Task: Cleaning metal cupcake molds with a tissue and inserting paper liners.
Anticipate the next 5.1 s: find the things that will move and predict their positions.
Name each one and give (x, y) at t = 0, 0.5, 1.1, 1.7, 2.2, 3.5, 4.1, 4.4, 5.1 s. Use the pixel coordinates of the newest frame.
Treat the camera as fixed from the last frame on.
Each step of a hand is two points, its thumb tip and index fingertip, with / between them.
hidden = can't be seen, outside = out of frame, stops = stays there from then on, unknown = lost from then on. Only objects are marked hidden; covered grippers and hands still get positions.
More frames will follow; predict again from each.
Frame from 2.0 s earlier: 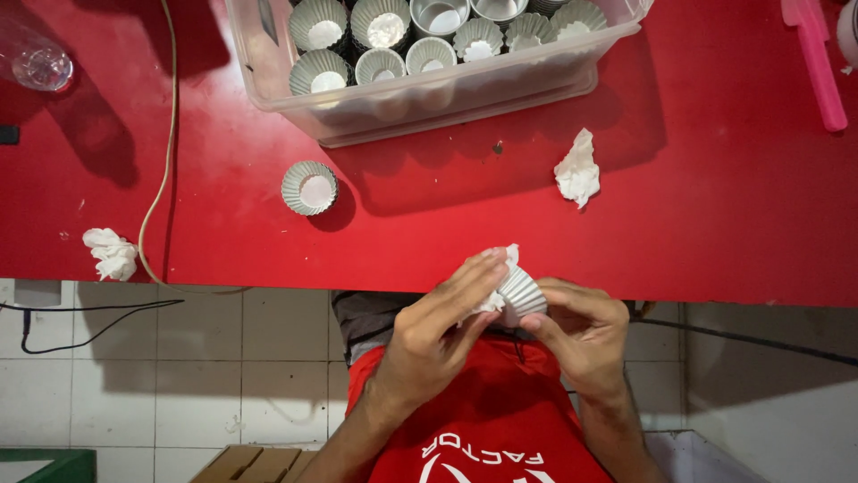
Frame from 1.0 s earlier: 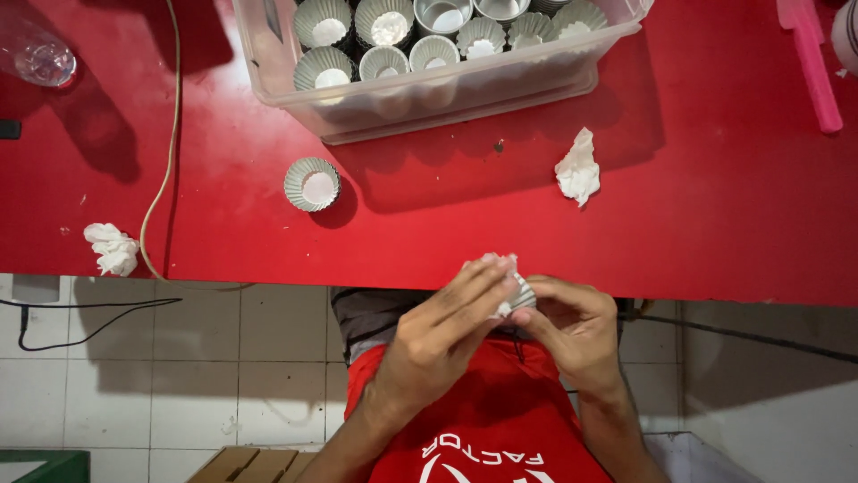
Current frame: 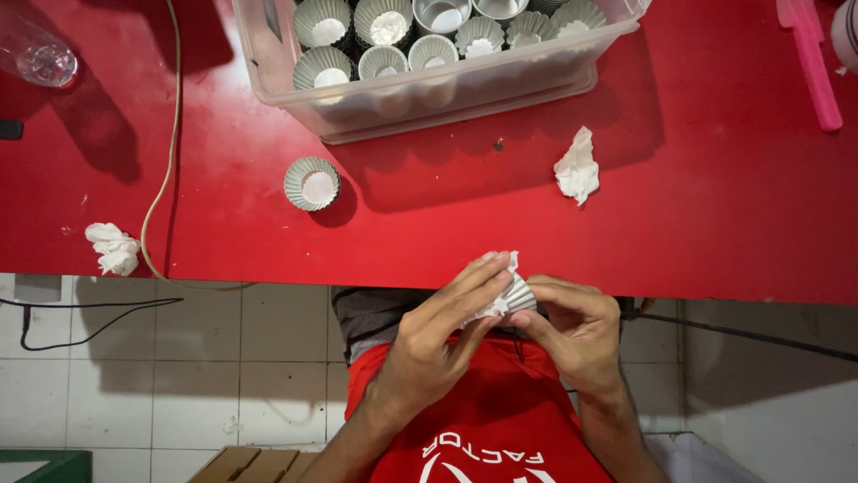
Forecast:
crumpled white tissue: (501, 287) (500, 278) (496, 299) (484, 292) (499, 276) (503, 273) (501, 269) (481, 288) (489, 275)
left hand: (499, 320)/(506, 281) (498, 317)/(504, 277) (500, 320)/(510, 279) (490, 314)/(491, 263) (495, 314)/(500, 271) (499, 316)/(506, 275) (497, 309)/(505, 269) (492, 303)/(489, 252) (496, 299)/(494, 252)
right hand: (513, 322)/(511, 298) (504, 316)/(502, 290) (504, 319)/(502, 290) (509, 322)/(510, 293) (508, 316)/(506, 288) (508, 314)/(507, 283) (514, 308)/(512, 281) (533, 308)/(536, 280) (525, 307)/(527, 284)

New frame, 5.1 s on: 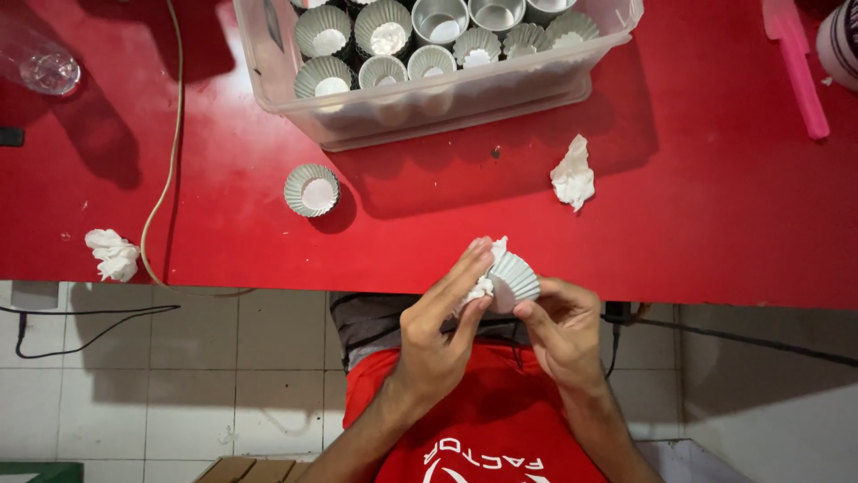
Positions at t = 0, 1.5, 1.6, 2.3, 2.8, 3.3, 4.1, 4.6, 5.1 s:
fluted metal cupcake mold: (511, 282) (494, 279) (488, 279) (472, 262) (465, 265) (475, 278) (468, 264) (462, 251) (460, 261)
crumpled white tissue: (484, 279) (494, 260) (493, 263) (482, 280) (533, 256) (501, 274) (468, 271) (460, 257) (473, 240)
left hand: (491, 303)/(489, 256) (494, 299)/(506, 258) (496, 298)/(498, 248) (492, 301)/(470, 240) (483, 296)/(453, 232) (463, 300)/(496, 246) (444, 270)/(486, 250) (440, 245)/(476, 243) (444, 243)/(474, 246)
right hand: (520, 311)/(522, 288) (508, 294)/(516, 251) (514, 294)/(514, 252) (502, 290)/(508, 267) (558, 256)/(565, 238) (496, 288)/(510, 269) (459, 290)/(462, 265) (454, 286)/(449, 270) (467, 257)/(465, 248)

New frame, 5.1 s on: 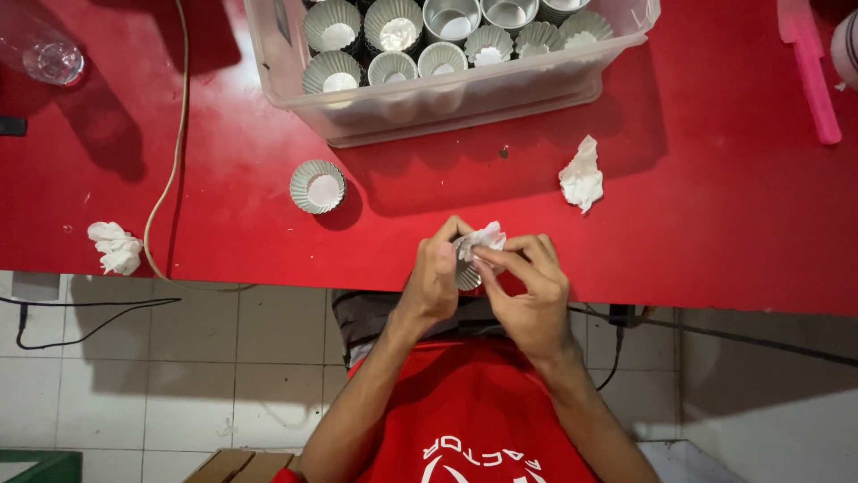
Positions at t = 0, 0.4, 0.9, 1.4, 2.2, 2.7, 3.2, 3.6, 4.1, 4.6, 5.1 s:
crumpled white tissue: (481, 243) (463, 258) (468, 259) (465, 256) (467, 275) (474, 245) (469, 248) (499, 233) (489, 244) (462, 261) (457, 263)
right hand: (475, 260)/(474, 251) (462, 282)/(456, 269) (454, 277)/(456, 264) (453, 276)/(453, 264) (468, 295)/(463, 284) (469, 261)/(467, 245) (465, 270)/(461, 255) (491, 248)/(494, 233) (482, 258)/(487, 247) (454, 278)/(453, 263) (450, 284)/(450, 272)

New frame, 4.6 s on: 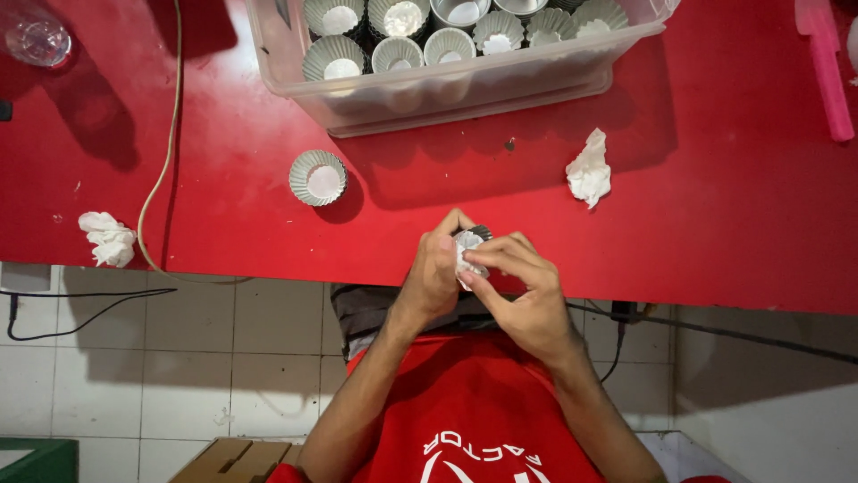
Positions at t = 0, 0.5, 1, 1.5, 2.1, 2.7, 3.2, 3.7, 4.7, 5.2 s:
fluted metal cupcake mold: (473, 248) (471, 248) (472, 245) (473, 251) (474, 254) (479, 253) (482, 254) (511, 255) stops
crumpled white tissue: (469, 255) (464, 257) (464, 253) (466, 257) (468, 255) (475, 250) (495, 244) (525, 243) stops
left hand: (452, 237)/(483, 241) (453, 238)/(480, 246) (450, 233)/(480, 245) (456, 239)/(482, 246) (455, 237)/(480, 243) (461, 241)/(491, 239) (480, 277)/(470, 218) (344, 189)/(293, 154) (335, 189)/(290, 153) (349, 203)/(303, 159)
right hand: (461, 273)/(461, 257) (457, 278)/(457, 266) (458, 273)/(456, 261) (458, 278)/(459, 265) (460, 272)/(461, 261) (467, 266)/(467, 256) (486, 263)/(495, 253) (509, 263)/(522, 249) stops

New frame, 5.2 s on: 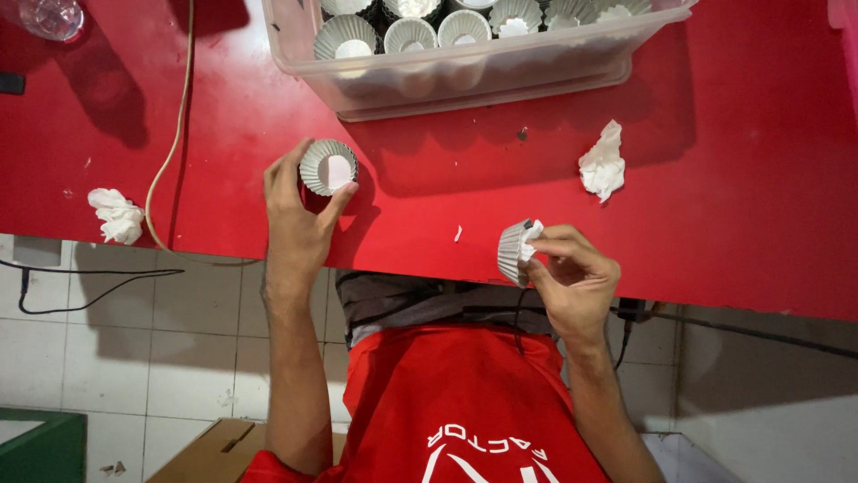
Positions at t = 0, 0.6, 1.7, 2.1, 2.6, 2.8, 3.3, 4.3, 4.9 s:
fluted metal cupcake mold: (515, 252) (512, 248) (486, 242) stops
crumpled white tissue: (530, 240) (526, 236) (491, 238) (486, 267) (486, 264) (484, 266) (484, 268) (483, 262) (486, 256)
left hand: (357, 190)/(311, 145) (509, 285)/(494, 196) (477, 237)/(498, 229) (473, 242)/(498, 238) (475, 243)/(495, 239) (470, 239)/(496, 238) (473, 243)/(497, 244) (470, 233)/(493, 242) (472, 235)/(490, 241)
right hand: (518, 259)/(528, 246) (514, 253)/(524, 238) (491, 255)/(484, 239) (487, 279)/(485, 261) (482, 275)/(480, 262) (481, 278)/(476, 262) (482, 280)/(479, 269) (481, 268)/(479, 250) (477, 267)/(482, 247)

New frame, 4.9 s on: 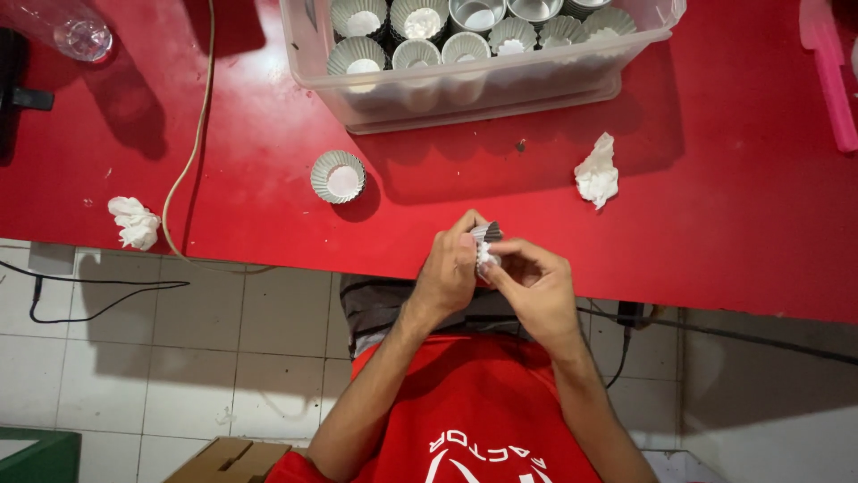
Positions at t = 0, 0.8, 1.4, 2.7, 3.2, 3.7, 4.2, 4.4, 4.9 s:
fluted metal cupcake mold: (485, 244) (467, 239) (436, 244) (547, 251) (542, 259) (512, 259) (488, 250) (489, 251) (493, 243)
crumpled white tissue: (487, 256) (475, 276) (449, 273) (558, 268) (554, 276) (519, 269) (493, 259) (491, 258) (495, 250)
left hand: (474, 234)/(491, 241) (449, 217)/(479, 239) (409, 226)/(445, 242) (569, 286)/(548, 219) (557, 301)/(529, 233) (523, 293)/(499, 225) (490, 286)/(476, 224) (492, 286)/(480, 223) (495, 277)/(480, 213)
right hand: (478, 267)/(483, 247) (472, 286)/(473, 272) (450, 283)/(446, 270) (558, 276)/(552, 262) (560, 287)/(556, 269) (511, 279)/(508, 262) (495, 273)/(491, 254) (489, 273)/(483, 256) (496, 266)/(495, 247)

